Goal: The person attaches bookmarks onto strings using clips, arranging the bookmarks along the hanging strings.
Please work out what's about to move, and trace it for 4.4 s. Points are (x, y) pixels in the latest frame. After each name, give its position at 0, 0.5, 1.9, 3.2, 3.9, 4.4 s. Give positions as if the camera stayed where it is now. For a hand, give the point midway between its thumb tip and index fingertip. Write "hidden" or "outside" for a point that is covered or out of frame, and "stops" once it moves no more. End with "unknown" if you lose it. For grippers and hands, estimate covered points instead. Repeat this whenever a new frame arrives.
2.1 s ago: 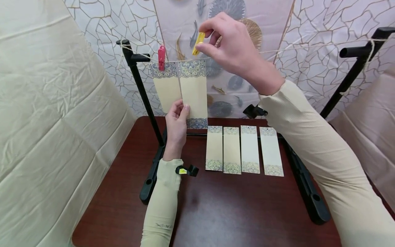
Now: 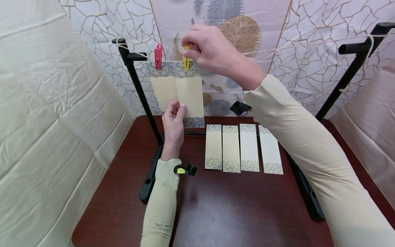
left hand: (189, 102) (191, 102) (187, 114) (201, 133) (207, 144) (207, 144)
right hand: (190, 53) (187, 53) (216, 69) (262, 120) (290, 138) (306, 151)

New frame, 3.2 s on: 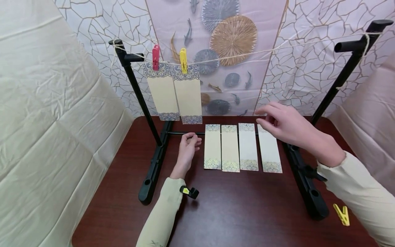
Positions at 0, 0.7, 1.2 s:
left hand: (199, 134) (206, 144) (205, 144)
right hand: (260, 119) (288, 137) (305, 149)

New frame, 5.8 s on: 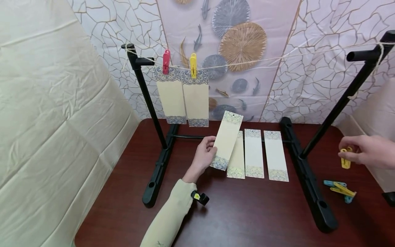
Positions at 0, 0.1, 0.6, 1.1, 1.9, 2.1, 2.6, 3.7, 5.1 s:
cream bookmark with patterned ends: (226, 141) (227, 139) (230, 132) (229, 126) (227, 118) (226, 114) (226, 110) (223, 102) (222, 104)
yellow clothespin: (346, 158) (343, 154) (326, 139) (311, 123) (283, 97) (275, 90) (258, 65) (229, 55) (223, 69)
left hand: (220, 142) (221, 142) (223, 137) (222, 133) (220, 127) (219, 124) (219, 120) (218, 115) (218, 115)
right hand: (342, 153) (341, 151) (322, 137) (308, 125) (284, 99) (277, 92) (259, 64) (231, 48) (222, 61)

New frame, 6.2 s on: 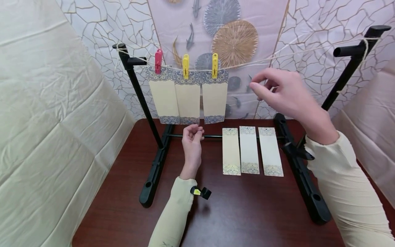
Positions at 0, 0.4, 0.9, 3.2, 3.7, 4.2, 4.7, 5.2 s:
light blue clothespin: (323, 177) (323, 177) hidden (324, 176) (324, 171) (325, 167) (328, 161) (334, 154)
left hand: (203, 127) (206, 131) (212, 134) (228, 148) (227, 149) (227, 148) (226, 146) (228, 144)
right hand: (254, 87) (276, 102) (297, 118) (325, 173) unknown

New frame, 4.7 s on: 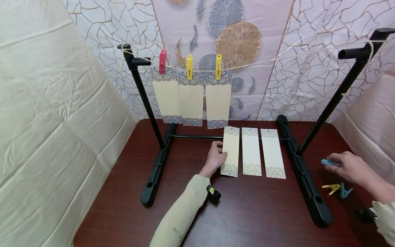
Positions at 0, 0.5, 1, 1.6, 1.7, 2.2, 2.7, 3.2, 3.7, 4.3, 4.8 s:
cream bookmark with patterned ends: (230, 152) (232, 148) (236, 144) (241, 139) (242, 139) (245, 135) (245, 132) (247, 128) (249, 123) (248, 114) (248, 109)
light blue clothespin: (331, 163) (337, 156) (342, 146) (341, 132) (341, 129) (330, 123) (326, 113) (315, 104) (301, 85) (285, 61) (269, 54)
left hand: (228, 148) (230, 145) (234, 143) (237, 140) (238, 140) (239, 138) (241, 135) (241, 132) (243, 127) (242, 120) (241, 116)
right hand: (328, 164) (336, 156) (339, 144) (343, 129) (342, 127) (330, 120) (328, 109) (316, 98) (303, 79) (286, 58) (269, 49)

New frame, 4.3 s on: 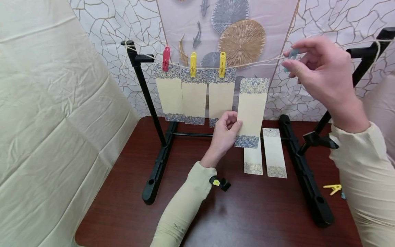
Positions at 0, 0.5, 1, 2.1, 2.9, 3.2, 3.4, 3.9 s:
cream bookmark with patterned ends: (251, 113) (251, 108) (251, 106) (249, 104) (248, 102) stops
light blue clothespin: (291, 60) (274, 52) (261, 54) (254, 65) stops
left hand: (244, 119) (244, 115) (244, 113) (243, 111) (242, 116) (237, 120) (234, 122) (231, 129)
right hand: (291, 57) (274, 47) (262, 46) (253, 56) (255, 56) (270, 63) (278, 76) (307, 98)

